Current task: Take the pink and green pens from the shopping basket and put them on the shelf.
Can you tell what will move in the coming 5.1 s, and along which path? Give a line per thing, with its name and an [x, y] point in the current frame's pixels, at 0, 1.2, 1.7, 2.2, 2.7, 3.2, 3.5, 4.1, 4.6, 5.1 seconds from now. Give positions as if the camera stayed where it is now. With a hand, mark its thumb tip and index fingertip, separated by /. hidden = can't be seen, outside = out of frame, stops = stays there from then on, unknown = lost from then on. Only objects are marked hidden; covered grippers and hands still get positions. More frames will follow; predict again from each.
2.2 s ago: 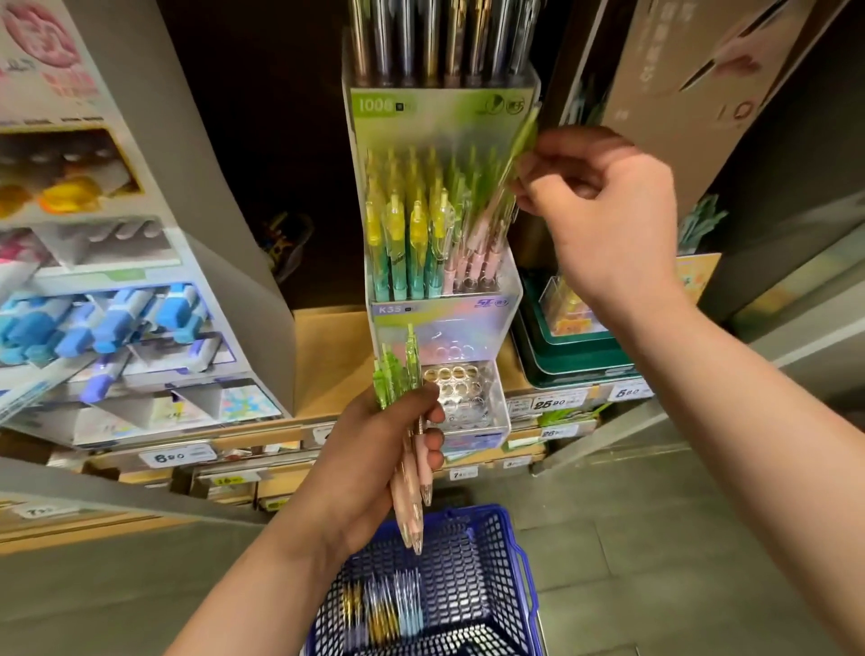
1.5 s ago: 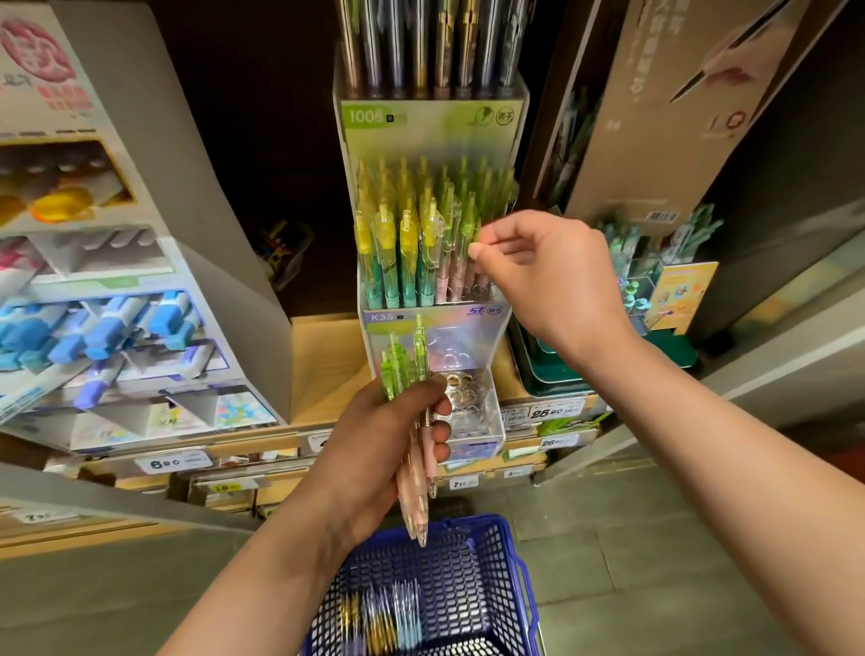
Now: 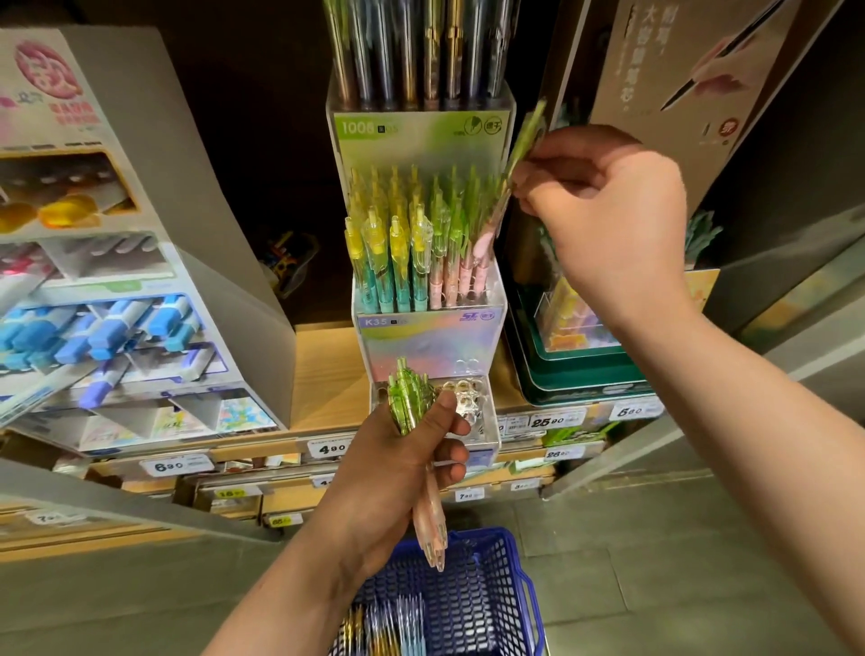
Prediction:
bunch of pink and green pens: [420, 463] [420, 461] [437, 463] [428, 427] [431, 432] [440, 425] [437, 426] [421, 428] [412, 439] [414, 437]
pink and green pen: [504, 189] [487, 244] hidden hidden hidden hidden hidden hidden hidden hidden
pink and green pen: hidden hidden [448, 453] [477, 326] [505, 227] [492, 246] [492, 246] [492, 246] hidden hidden
pink and green pen: hidden hidden hidden hidden hidden [463, 404] [461, 412] [452, 396] [462, 231] [450, 216]
left hand: [449, 399]/[457, 410] [452, 415]/[459, 403] [466, 418]/[463, 399] [448, 365]/[473, 367] [453, 373]/[466, 363] [468, 374]/[475, 366] [471, 386]/[473, 364] [445, 374]/[454, 362] [418, 372]/[436, 373] [417, 371]/[441, 374]
right hand: [520, 174]/[523, 157] [467, 329]/[470, 336] [449, 402]/[454, 400] [503, 282]/[499, 282] [524, 202]/[524, 189] [481, 294]/[493, 313] [443, 350]/[461, 377] [449, 355]/[458, 342] [478, 196]/[489, 169] [467, 184]/[475, 159]

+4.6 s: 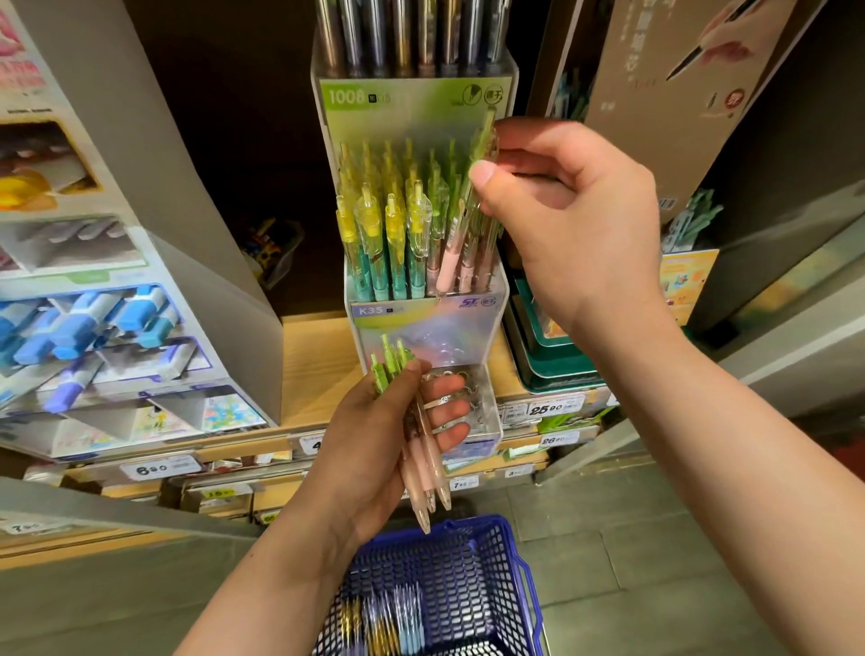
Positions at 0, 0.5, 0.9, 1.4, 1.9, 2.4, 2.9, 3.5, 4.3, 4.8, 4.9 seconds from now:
pink and green pen: [465, 210] [453, 192] [448, 215] [435, 242] stops
pink and green pen: hidden hidden hidden [432, 416] [452, 345] [479, 209] [455, 243] stops
pink and green pen: hidden hidden hidden hidden hidden hidden [427, 395] [449, 336] [486, 221] [473, 240] [473, 240]
pink and green pen: hidden hidden hidden hidden hidden hidden [418, 446] [425, 439] [423, 436] [454, 414] [456, 397]
left hand: [416, 363]/[435, 363] [416, 362]/[440, 364] [418, 371]/[436, 374] [425, 369]/[450, 372] [430, 366]/[462, 371] [438, 382]/[438, 378] [434, 362]/[446, 366] [424, 348]/[464, 361] [425, 346]/[457, 363] [459, 369]/[464, 363] [468, 358]/[477, 353]
right hand: [482, 170]/[494, 140] [470, 157]/[480, 128] [461, 185]/[464, 162] [449, 267]/[451, 261] [459, 306]/[451, 306] [498, 187]/[502, 179] [469, 250]/[469, 255] [461, 302]/[453, 305] [505, 199]/[501, 196] [487, 286]/[485, 288] [466, 321]/[465, 323]

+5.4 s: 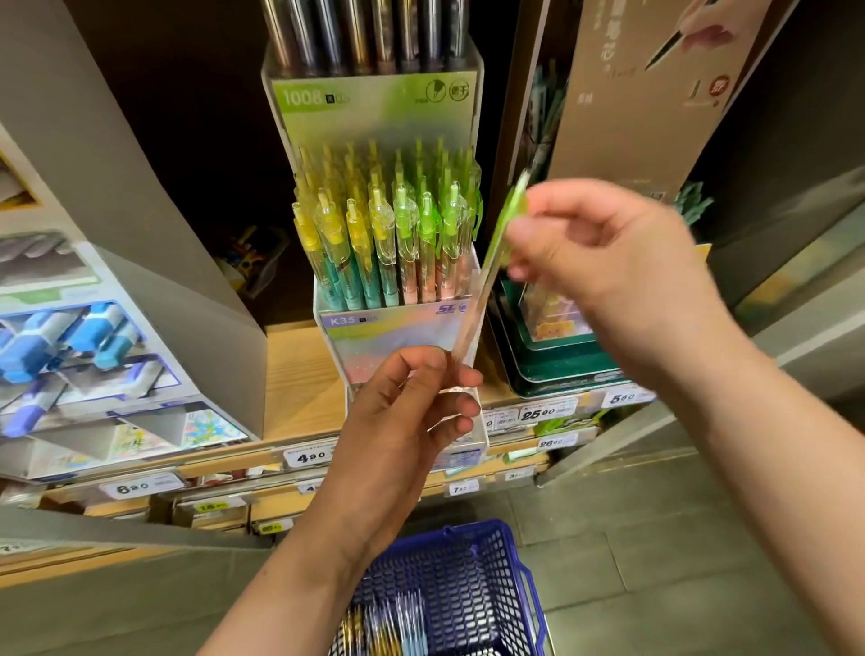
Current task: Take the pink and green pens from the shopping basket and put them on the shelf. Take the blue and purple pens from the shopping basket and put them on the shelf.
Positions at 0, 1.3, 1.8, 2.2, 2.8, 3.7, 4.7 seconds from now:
pink and green pen: [488, 273] [467, 245] [467, 245] hidden hidden hidden hidden
blue and purple pen: hidden hidden hidden hidden [411, 633] [432, 620] [375, 634]
left hand: [445, 364]/[460, 372] [444, 383]/[462, 384] [362, 499]/[379, 499] [341, 608]/[351, 606] [376, 618]/[382, 625] [392, 618]/[394, 622] [387, 610]/[387, 605]
right hand: [515, 226]/[522, 203] [496, 245]/[496, 240] [446, 504]/[441, 485] [424, 625]/[427, 603] [415, 619]/[418, 607] [423, 604]/[422, 590] [408, 602]/[425, 610]

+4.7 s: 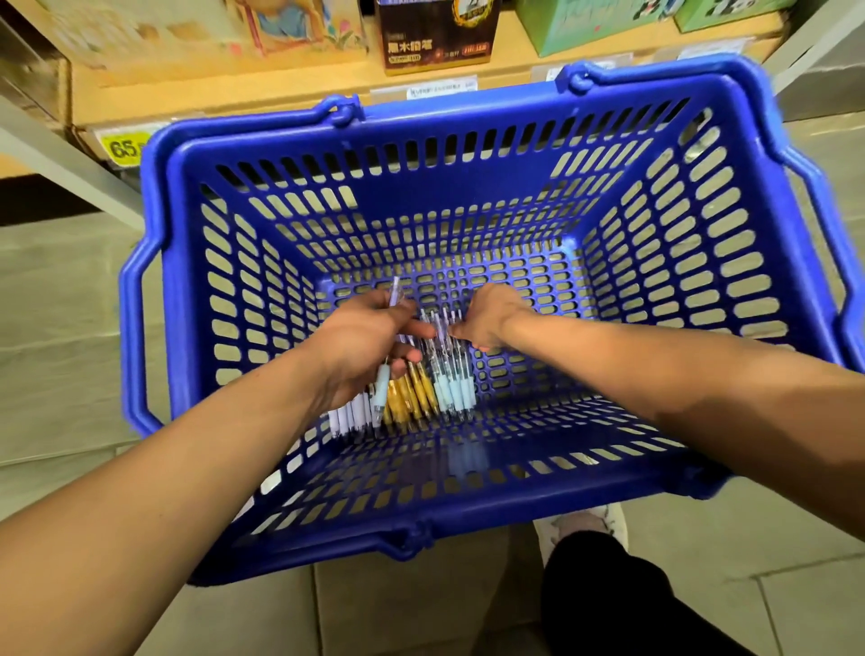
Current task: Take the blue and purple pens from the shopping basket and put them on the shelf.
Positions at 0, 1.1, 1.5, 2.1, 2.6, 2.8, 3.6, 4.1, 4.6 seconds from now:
bunch of blue and purple pens: hidden [372, 347] [370, 347] [371, 350] [363, 354] [360, 354] [369, 350] [358, 349] [350, 343]
blue and purple pen: hidden [484, 363] [469, 355] [379, 357] hidden hidden hidden hidden hidden
blue and purple pen: hidden hidden hidden hidden [453, 364] [462, 364] [385, 357] hidden hidden
blue and purple pen: hidden hidden hidden hidden hidden [456, 362] [456, 362] [464, 362] [424, 325]
left hand: [412, 304]/[409, 304] [387, 294]/[394, 299] [395, 293]/[376, 293] [397, 299]/[403, 307] [407, 308]/[401, 314] [391, 305]/[389, 312] [396, 299]/[400, 309] [391, 301]/[375, 306] [378, 296]/[377, 303]
right hand: [445, 327]/[480, 337] [463, 312]/[501, 318] [446, 304]/[458, 305] [379, 278]/[389, 287] [434, 325]/[454, 318] [439, 327]/[447, 316] [381, 282]/[375, 282] [449, 342]/[468, 326] [421, 296]/[416, 298]

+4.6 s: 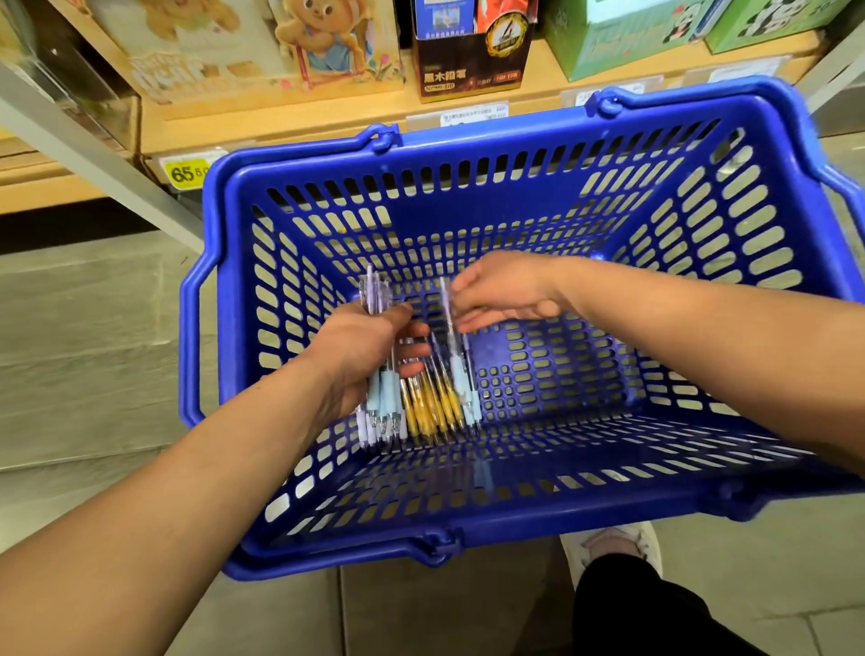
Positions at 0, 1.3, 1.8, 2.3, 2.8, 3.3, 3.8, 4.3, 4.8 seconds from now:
bunch of blue and purple pens: [381, 354] [380, 349] [402, 346] [387, 359] [373, 347] [376, 345] [377, 341] [376, 345] [389, 329]
blue and purple pen: hidden [479, 344] [426, 350] hidden hidden hidden hidden hidden hidden
blue and purple pen: hidden [500, 374] [500, 374] [500, 374] [479, 349] [395, 356] hidden hidden hidden
blue and purple pen: hidden [462, 382] [462, 382] [462, 382] [462, 382] [462, 382] [460, 382] [488, 374] [479, 371]
left hand: [409, 310]/[407, 317] [418, 309]/[400, 316] [428, 290]/[422, 312] [425, 335]/[406, 328] [414, 309]/[397, 319] [408, 293]/[382, 310] [408, 305]/[388, 318] [410, 307]/[389, 317] [423, 296]/[413, 310]
right hand: [450, 310]/[444, 313] [465, 324]/[480, 327] [428, 314]/[416, 313] [436, 331]/[464, 339] [470, 339]/[484, 346] [401, 330]/[395, 322] [447, 337]/[460, 337] [476, 341]/[491, 338] [462, 351]/[482, 344]

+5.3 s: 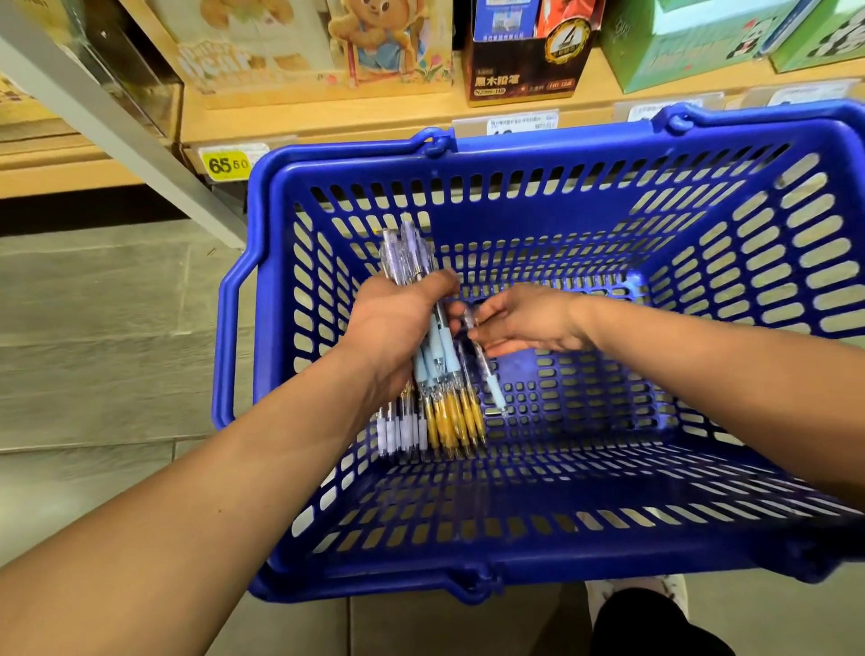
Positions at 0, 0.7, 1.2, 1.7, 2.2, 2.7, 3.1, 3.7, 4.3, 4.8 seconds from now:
bunch of blue and purple pens: [426, 311] [485, 358] hidden hidden hidden hidden hidden hidden hidden hidden
blue and purple pen: [485, 365] [586, 320] hidden hidden hidden hidden hidden hidden hidden hidden
left hand: [459, 280]/[452, 296] [536, 270]/[551, 291] unknown
right hand: [470, 338]/[464, 330] [546, 254]/[523, 270] unknown

